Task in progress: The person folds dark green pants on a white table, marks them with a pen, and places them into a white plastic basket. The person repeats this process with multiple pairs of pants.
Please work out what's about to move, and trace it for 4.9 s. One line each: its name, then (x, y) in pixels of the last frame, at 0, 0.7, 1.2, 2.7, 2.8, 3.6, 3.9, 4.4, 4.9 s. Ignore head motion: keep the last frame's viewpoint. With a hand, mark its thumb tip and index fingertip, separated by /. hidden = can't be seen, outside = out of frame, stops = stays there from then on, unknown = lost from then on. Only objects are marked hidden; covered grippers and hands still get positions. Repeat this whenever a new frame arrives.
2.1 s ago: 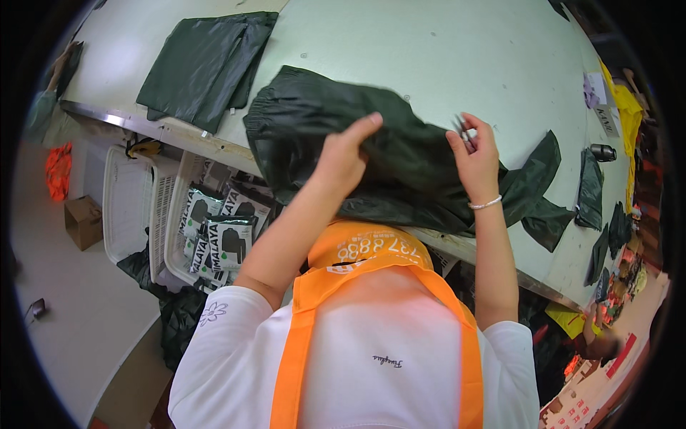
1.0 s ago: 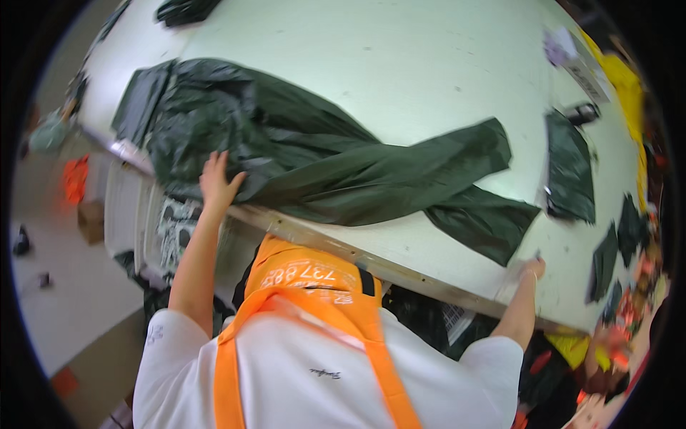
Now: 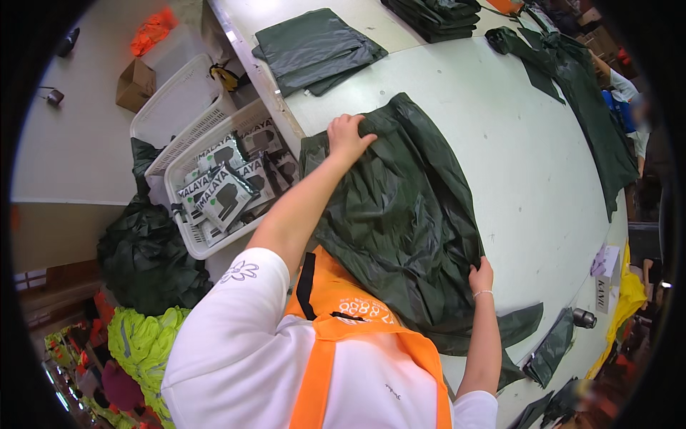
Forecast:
dark green rain pants: (402, 220) (400, 223) (456, 211) (429, 240) (432, 243) (462, 277) (453, 262) (435, 237) (400, 218)
left hand: (374, 136)/(364, 121) (369, 112)/(394, 89) (448, 76)/(461, 72) (409, 200)/(419, 155) (406, 199)/(419, 156) (373, 178)/(372, 132) (377, 163)/(360, 132) (387, 156)/(373, 131) (313, 142)/(276, 143)
right hand: (473, 267)/(479, 261) (484, 347)/(498, 320) (517, 357)/(525, 348) (493, 356)/(500, 351) (486, 362)/(496, 359) (532, 391)/(528, 390) (526, 369)/(526, 373) (505, 380)/(505, 382) (416, 399)/(416, 401)

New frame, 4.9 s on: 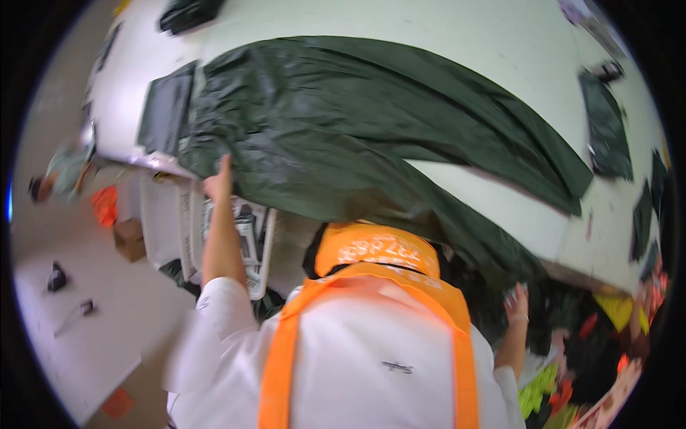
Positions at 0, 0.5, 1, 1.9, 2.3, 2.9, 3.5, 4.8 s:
dark green rain pants: (354, 134) (389, 161) (385, 187) (433, 160) (415, 157) (376, 148) (375, 145) (400, 113)
left hand: (226, 157)/(214, 182) (173, 160)/(183, 151) (164, 165)/(174, 157) (337, 149)/(320, 114) (325, 139)/(306, 110) (209, 182)/(232, 187) (237, 161)/(250, 179) (302, 134)/(279, 114)
right hand: (519, 283)/(523, 283) (602, 299)/(597, 298) (584, 290)/(581, 292) (608, 163)/(597, 166) (576, 205)/(582, 206) (595, 275)/(593, 263) (603, 271)/(596, 266) (575, 162)/(582, 161)

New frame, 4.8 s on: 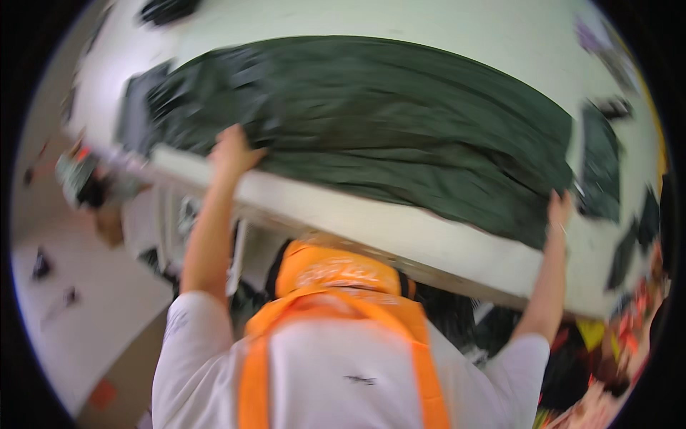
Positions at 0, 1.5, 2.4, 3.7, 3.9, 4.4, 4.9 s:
dark green rain pants: (370, 123) (365, 135) (352, 159) (379, 171) (379, 171) (379, 171) (367, 155)
left hand: (259, 151)/(238, 129) (239, 197)/(225, 167) (172, 100)/(177, 101) (283, 182)/(286, 147) (284, 175)/(286, 140) (321, 184)/(326, 148) (224, 159)/(232, 126)
right hand: (555, 191)/(563, 190) (534, 252)/(536, 258) (317, 95)/(326, 94) (272, 108)/(275, 80) (336, 95)/(345, 70) (553, 180)/(565, 172) (516, 258)/(520, 235)

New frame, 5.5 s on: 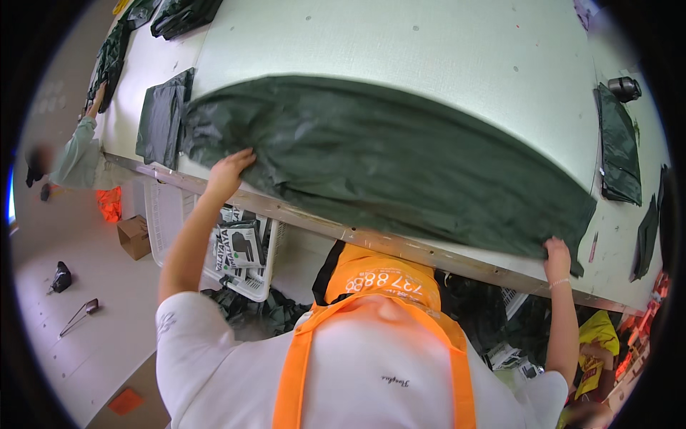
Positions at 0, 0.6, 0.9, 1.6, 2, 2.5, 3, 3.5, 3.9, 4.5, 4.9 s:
dark green rain pants: (391, 161) (389, 176) (369, 167) (355, 171) (416, 199) (416, 199) (414, 185) (447, 161) (367, 119) (375, 139) (359, 147)
left hand: (238, 173)/(251, 158) (278, 131)/(257, 132) (289, 139)/(267, 143) (207, 135)/(204, 126) (302, 164)/(297, 131) (281, 144)/(278, 114) (451, 200)/(463, 167) (420, 126)/(434, 121) (226, 101)/(236, 107) (245, 100)/(246, 106) (243, 101)/(241, 109)
right hand: (552, 256)/(547, 243) (565, 229)/(576, 217) (364, 164)/(351, 142) (313, 163)/(308, 137) (358, 174)/(368, 146) (565, 238)/(580, 236) (526, 254)/(527, 254) (576, 148)/(585, 144) (309, 161)/(296, 145) (423, 204)/(425, 189) (478, 124)/(479, 135)

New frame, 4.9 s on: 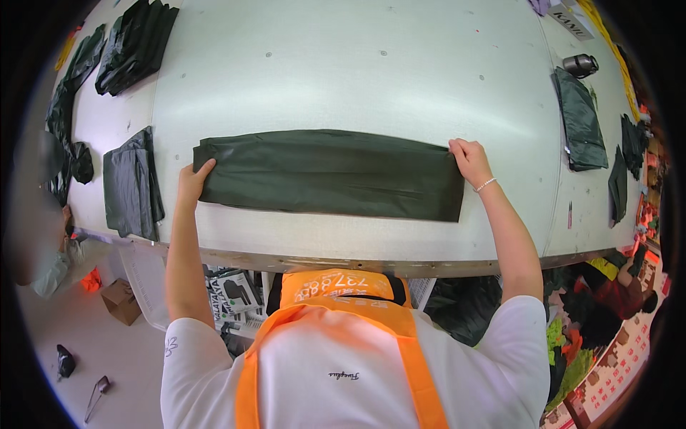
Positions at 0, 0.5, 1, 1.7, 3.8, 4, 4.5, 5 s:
dark green rain pants: (330, 174) (336, 170) (319, 146) (344, 138) (376, 178) (397, 173) (431, 182) (395, 168)
folded dark green rain jacket: (134, 45) (134, 45) hidden hidden (132, 50) (153, 71) (258, 159) (212, 148)
left hand: (213, 160)/(211, 167) (238, 159)/(221, 136) (344, 175)/(338, 145) (309, 195)/(311, 205) (139, 66)/(135, 50) (168, 105)/(166, 79) (323, 234)/(297, 197) (98, 149)/(94, 114)
right hand: (452, 141)/(453, 150) (418, 178)/(422, 148) (417, 181)/(420, 174) (310, 97)/(331, 93) (325, 135)/(338, 133) (358, 129)/(367, 130) (415, 160)/(426, 159) (348, 173)/(350, 156)

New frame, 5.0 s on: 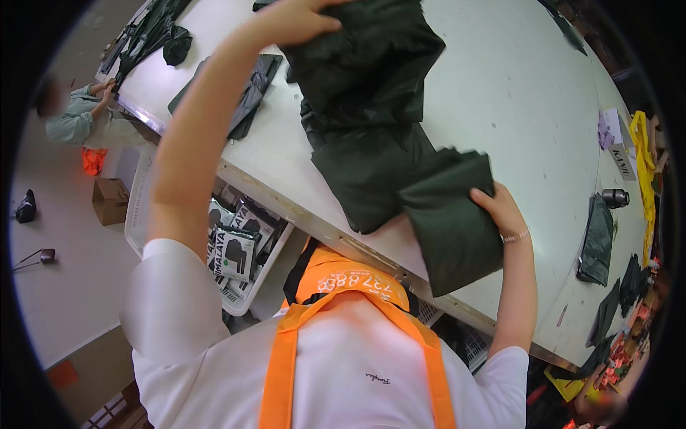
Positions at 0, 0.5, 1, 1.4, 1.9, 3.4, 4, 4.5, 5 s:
dark green rain pants: (456, 220) (387, 179) (377, 168) (380, 174) hidden hidden hidden hidden hidden
folded dark green rain jacket: (364, 107) (342, 72) (355, 84) (338, 47) (383, 139) (390, 184) (368, 128) (400, 134) (483, 269)
dark green zip pouch: (247, 94) (247, 94) (247, 94) (247, 94) (247, 94) (247, 94) (247, 94) (269, 106) (377, 155)
left hand: (315, 20)/outside (305, 21)/(318, 2) (358, 73)/(362, 58) (314, 2)/outside (371, 214)/(390, 206) (364, 231)/(332, 202) (374, 210)/(377, 197) (297, 137)/(292, 123) (382, 194)/(384, 186)
right hand: (471, 189)/(466, 182) (391, 149)/(390, 134) (384, 134)/(387, 130) (380, 124)/(396, 112) (413, 122)/(410, 122) (400, 223)/(439, 195) (374, 162)/(371, 124) (403, 169)/(413, 133) (473, 293)/(484, 279)

